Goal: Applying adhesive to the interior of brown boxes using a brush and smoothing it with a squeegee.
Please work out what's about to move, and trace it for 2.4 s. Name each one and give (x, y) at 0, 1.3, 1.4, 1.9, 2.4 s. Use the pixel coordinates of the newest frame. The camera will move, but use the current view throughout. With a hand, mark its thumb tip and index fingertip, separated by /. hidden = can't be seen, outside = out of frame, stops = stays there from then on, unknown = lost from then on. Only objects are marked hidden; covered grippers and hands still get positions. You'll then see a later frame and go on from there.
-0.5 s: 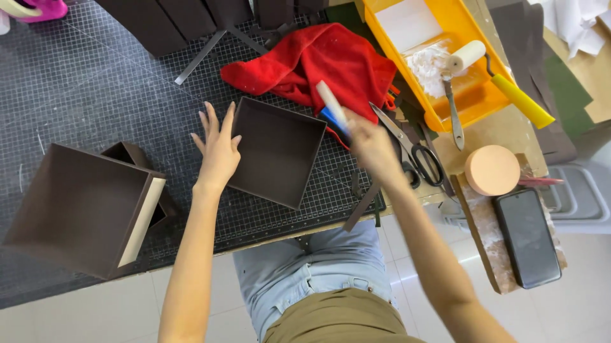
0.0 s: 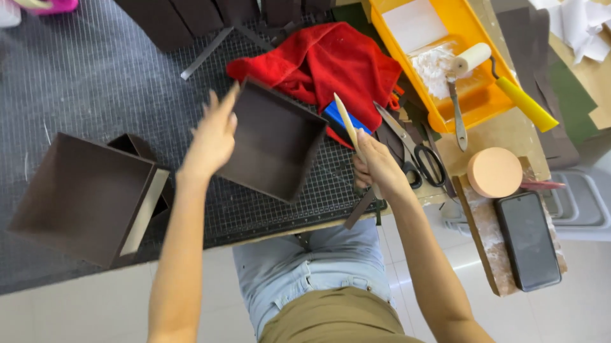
shallow dark brown box: (270, 141) (238, 106) stops
white bone folder: (357, 145) (308, 159) (292, 188) (304, 159) (317, 138)
left hand: (233, 118)/(238, 85) (269, 105)/(247, 58) (269, 105)/(247, 58) (267, 107)/(245, 59) (267, 110)/(247, 60)
right hand: (357, 133)/(344, 139) (291, 160)/(280, 143) (287, 180)/(269, 164) (286, 157)/(274, 142) (301, 141)/(288, 124)

